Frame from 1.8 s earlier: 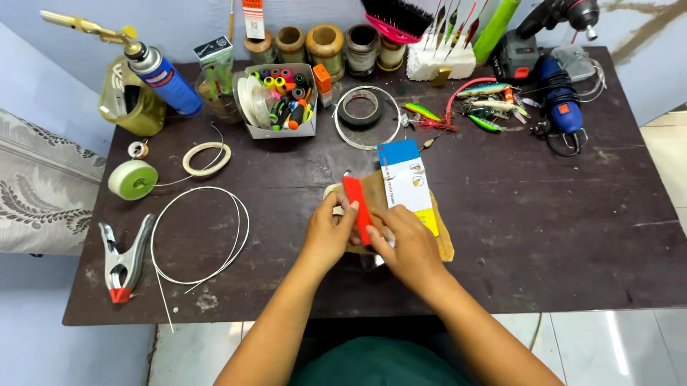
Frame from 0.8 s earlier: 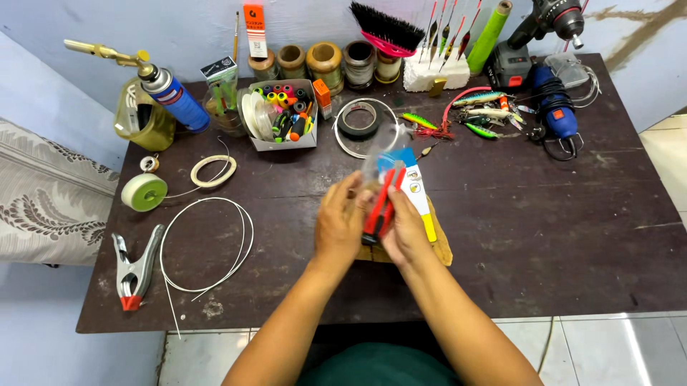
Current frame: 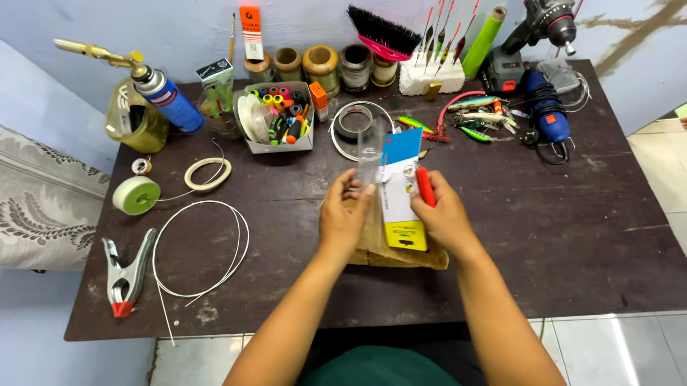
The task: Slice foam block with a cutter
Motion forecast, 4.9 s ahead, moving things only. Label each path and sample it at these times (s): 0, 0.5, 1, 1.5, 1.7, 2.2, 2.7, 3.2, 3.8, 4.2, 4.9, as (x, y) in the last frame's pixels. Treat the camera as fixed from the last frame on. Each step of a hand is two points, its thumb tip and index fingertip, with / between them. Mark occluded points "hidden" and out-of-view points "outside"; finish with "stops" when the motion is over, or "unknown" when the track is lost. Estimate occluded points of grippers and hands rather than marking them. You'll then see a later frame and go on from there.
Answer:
red utility cutter: (427, 193) (411, 182) (334, 176) (331, 179) (336, 179) (267, 168) (274, 174) (456, 231) (447, 240) (428, 219) (385, 219)
clear plastic blister pack: (370, 177) (355, 177) (284, 186) (165, 156) (172, 124) (184, 99) (190, 131) stops
blue, white and yellow packaging card: (401, 190) (377, 180) (306, 183) (168, 157) (172, 126) (183, 101) (186, 135) stops
yellow-brown foam block: (389, 238) (389, 238) (389, 238) (389, 238) (389, 238) (389, 238) (389, 238) (387, 225) (365, 214) (361, 234) (360, 233)
left hand: (370, 189)/(354, 174) (349, 186)/(349, 173) (289, 192)/(288, 178) (148, 170)/(144, 155) (154, 139)/(155, 124) (171, 116)/(173, 107) (183, 130)/(159, 121) (339, 218)/(322, 221) (338, 205)/(304, 158) (337, 194)/(324, 171) (378, 210)/(398, 219)
right hand: (411, 198)/(412, 188) (385, 186)/(388, 167) (311, 184)/(313, 167) (316, 185)/(311, 164) (320, 184)/(315, 163) (256, 174)/(249, 164) (263, 177)/(259, 172) (435, 230)/(439, 232) (437, 248)/(438, 232) (434, 219)/(425, 202) (393, 230)/(378, 224)

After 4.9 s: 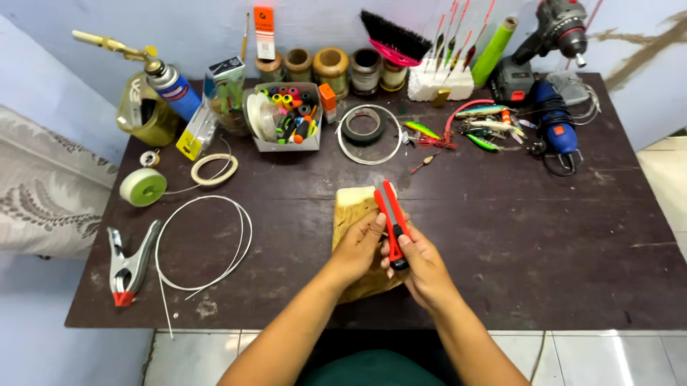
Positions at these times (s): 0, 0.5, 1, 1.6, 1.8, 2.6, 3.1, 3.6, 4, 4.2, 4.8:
red utility cutter: (393, 224) (386, 238) (389, 239) (416, 233) (428, 224) (424, 240) (428, 246) (416, 260) (413, 260) (407, 259) (408, 263)
yellow-brown foam block: (365, 236) (365, 236) (365, 236) (368, 245) (374, 245) (349, 224) (332, 207) (323, 216) (344, 246) (342, 242) (335, 230)
left hand: (387, 215)/(406, 225) (378, 227)/(396, 221) (382, 229)/(398, 237) (353, 219)/(346, 206) (353, 228)/(330, 222) (351, 225)/(343, 171) (348, 233)/(359, 175) (338, 231)/(343, 186) (358, 229)/(355, 199) (354, 218)/(351, 193) (377, 253)/(346, 209)
right hand: (400, 236)/(385, 230) (385, 248)/(376, 246) (391, 239)/(382, 250) (413, 226)/(407, 221) (423, 219)/(417, 216) (422, 235)/(417, 233) (430, 244)/(426, 234) (414, 255)/(411, 248) (409, 255)/(407, 246) (405, 252)/(400, 248) (409, 255)/(407, 243)

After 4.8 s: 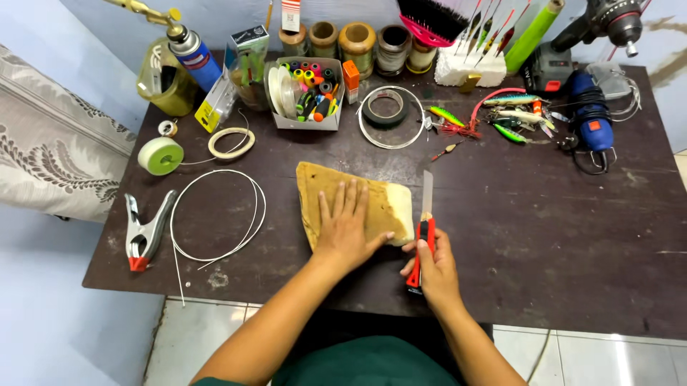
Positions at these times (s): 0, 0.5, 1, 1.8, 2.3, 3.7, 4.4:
red utility cutter: (423, 250) (425, 250) (439, 243) (440, 245) (421, 253) (388, 216) (446, 224)
yellow-brown foam block: (352, 211) (352, 203) (346, 216) (350, 193) (350, 195) (349, 194) (345, 193)
left hand: (393, 237)/(364, 190) (366, 205)/(342, 170) (331, 184)/(323, 158) (323, 179)/(294, 166) (367, 180)/(348, 145) (372, 182)/(373, 169) (382, 186)/(372, 166)
right hand: (425, 242)/(423, 230) (423, 246)/(423, 229) (436, 239)/(437, 227) (436, 242)/(441, 229) (416, 241)/(414, 245) (386, 235)/(389, 200) (440, 240)/(455, 210)

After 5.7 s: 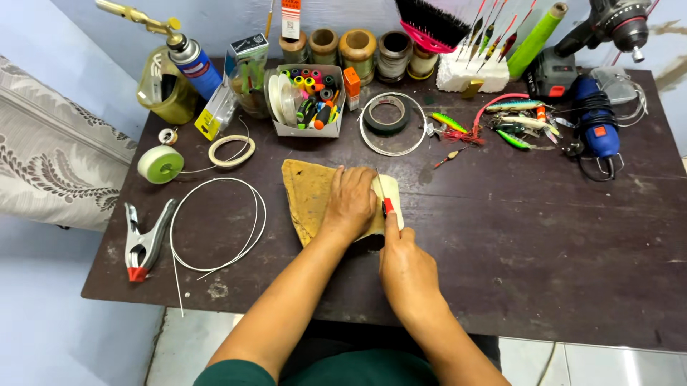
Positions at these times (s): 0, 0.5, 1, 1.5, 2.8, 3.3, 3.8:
right hand: (385, 247)/(392, 213) (389, 247)/(389, 219) (395, 242)/(392, 215) (396, 258)/(395, 223) (396, 246)/(402, 242) (396, 244)/(408, 229) (388, 234)/(402, 238)

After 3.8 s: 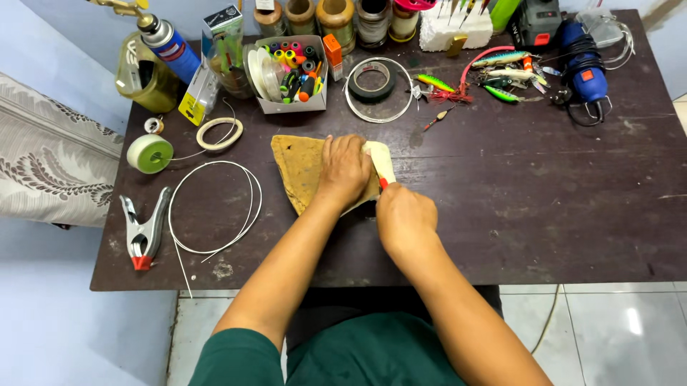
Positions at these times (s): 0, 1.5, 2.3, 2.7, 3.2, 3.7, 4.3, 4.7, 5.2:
red utility cutter: (385, 189) (386, 209) (388, 218) (387, 220) (389, 222) (389, 224) (407, 252) (422, 163) (417, 200)
yellow-brown foam block: (327, 174) (329, 171) (329, 173) (330, 173) (330, 175) (330, 171) (331, 174) (331, 175) (348, 182)
left hand: (365, 156)/(364, 144) (358, 154)/(359, 146) (357, 155)/(358, 148) (357, 154)/(358, 148) (358, 153)/(358, 148) (357, 153)/(358, 146) (359, 156)/(359, 148) (340, 201)/(292, 177) (322, 173)/(293, 166)
right hand: (382, 197)/(396, 200) (389, 241)/(389, 202) (393, 252)/(390, 214) (392, 248)/(389, 212) (393, 250)/(389, 212) (394, 258)/(391, 220) (423, 291)/(412, 245) (422, 177)/(418, 173) (418, 213)/(412, 208)

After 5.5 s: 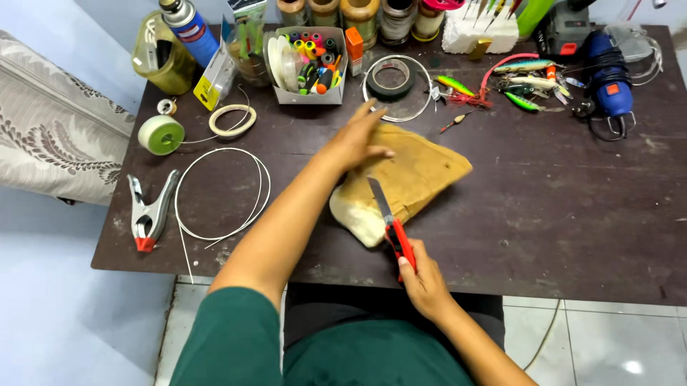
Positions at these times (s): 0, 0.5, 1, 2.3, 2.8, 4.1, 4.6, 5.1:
red utility cutter: (401, 247) (412, 215) (388, 208) (388, 224) (389, 233) (400, 261) (459, 275) (484, 203)
yellow-brown foam block: (399, 180) (420, 171) stops
left hand: (390, 153)/(385, 114) (355, 174)/(346, 150) (358, 174)/(347, 149) (356, 174)/(346, 149) (357, 176)/(346, 151) (358, 175)/(347, 151) (382, 180)/(345, 146) (353, 173)/(343, 152)
right hand: (402, 260)/(395, 244) (413, 237)/(419, 199) (393, 241)/(387, 198) (394, 252)/(390, 222) (394, 263)/(387, 231) (404, 293)/(400, 261) (456, 309)/(454, 263) (471, 216)/(483, 198)

